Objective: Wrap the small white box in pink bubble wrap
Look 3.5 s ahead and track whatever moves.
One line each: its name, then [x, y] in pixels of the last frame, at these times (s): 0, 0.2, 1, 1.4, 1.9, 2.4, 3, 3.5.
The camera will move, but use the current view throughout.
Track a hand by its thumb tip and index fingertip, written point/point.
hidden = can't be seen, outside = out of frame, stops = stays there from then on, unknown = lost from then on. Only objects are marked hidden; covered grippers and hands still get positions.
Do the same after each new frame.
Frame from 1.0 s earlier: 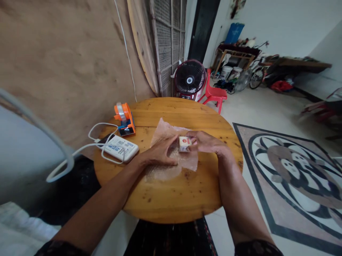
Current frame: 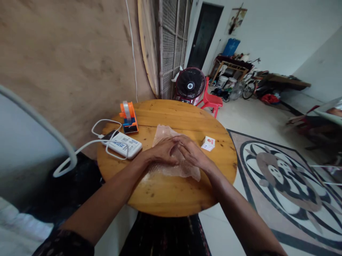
left hand: [178, 162]/[185, 141] [178, 165]/[184, 140] [175, 151]/[174, 139] [175, 154]/[171, 138] [175, 154]/[171, 139] [178, 159]/[177, 144] stops
right hand: [177, 146]/[170, 143] [180, 139]/[177, 134] [181, 142]/[181, 133] [182, 142]/[181, 132] [186, 142]/[183, 134] [187, 138]/[184, 131] [185, 142]/[181, 136] [185, 142]/[181, 138]

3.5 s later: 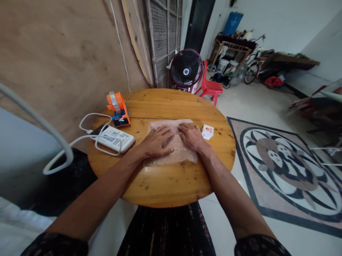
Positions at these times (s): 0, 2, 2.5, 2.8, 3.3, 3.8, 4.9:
small white box: [207, 132] [207, 132] [207, 132] [207, 132] [207, 132] [181, 155] [181, 145]

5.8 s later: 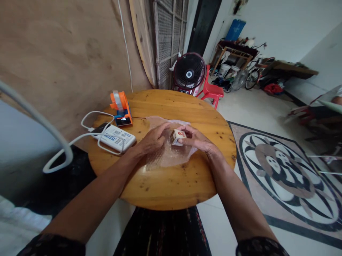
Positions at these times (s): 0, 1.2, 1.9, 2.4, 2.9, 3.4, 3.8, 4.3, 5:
pink bubble wrap sheet: [171, 144] [170, 143] [173, 141] [176, 142] [175, 143] [175, 138] [178, 133] [181, 135] [178, 136]
left hand: [163, 138]/[172, 124] [162, 142]/[176, 127] [163, 141]/[174, 132] [178, 158]/[174, 148] [170, 167]/[168, 160] [170, 149]/[170, 153] [172, 136]/[173, 138] [173, 135]/[172, 136] [171, 137]/[170, 138]
right hand: [179, 142]/[177, 133] [175, 140]/[173, 128] [182, 130]/[182, 116] [182, 128]/[184, 116] [183, 128]/[184, 117] [184, 130]/[180, 124] [184, 126]/[183, 116] [188, 133]/[181, 124] [183, 135]/[184, 137]

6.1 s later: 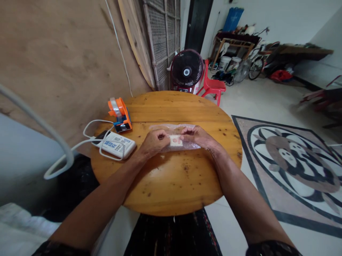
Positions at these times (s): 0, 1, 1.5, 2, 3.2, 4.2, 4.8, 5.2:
left hand: [169, 139]/[167, 142] [169, 140]/[165, 142] [170, 140]/[166, 142] [166, 140]/[158, 145] [163, 144]/[160, 141] [173, 140]/[172, 139] [173, 143]/[177, 143] [175, 142]/[179, 141]
right hand: [180, 140]/[182, 137] [179, 136]/[176, 136] [177, 141]/[173, 122] [176, 139]/[173, 122] [175, 139]/[172, 123] [175, 140]/[171, 125] [175, 139]/[171, 126] [178, 140]/[171, 129]

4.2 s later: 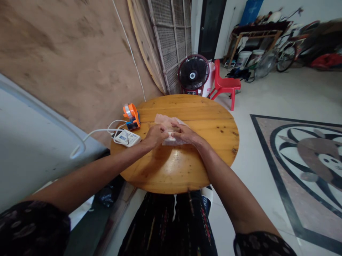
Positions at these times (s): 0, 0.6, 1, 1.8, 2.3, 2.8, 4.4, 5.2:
pink bubble wrap sheet: [170, 131] [172, 131] [173, 130] [176, 130] [176, 130] [180, 132] [181, 134] [177, 131]
left hand: [168, 135]/[167, 134] [168, 138]/[172, 138] [169, 136]/[173, 136] [169, 138]/[173, 138] [169, 138]/[173, 137] [169, 138]/[174, 135] [170, 138]/[177, 133] [170, 138]/[177, 134]
right hand: [170, 135]/[169, 123] [170, 134]/[169, 124] [171, 134]/[168, 127] [177, 127]/[176, 119] [175, 130]/[171, 125] [179, 122]/[175, 116] [177, 121]/[177, 112] [183, 139]/[188, 136]

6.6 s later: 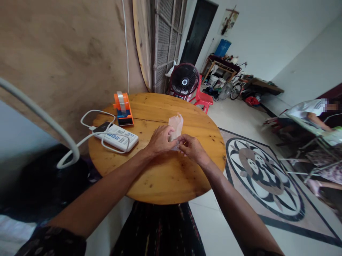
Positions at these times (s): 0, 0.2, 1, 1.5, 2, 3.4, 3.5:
left hand: [176, 140]/[174, 132] [169, 136]/[172, 136] [177, 140]/[173, 140] stops
right hand: [179, 146]/[176, 142] [179, 146]/[176, 141] [177, 147]/[175, 142] [186, 126]/[178, 121] [192, 125]/[181, 123] [187, 115]/[182, 117] [183, 116]/[181, 118]

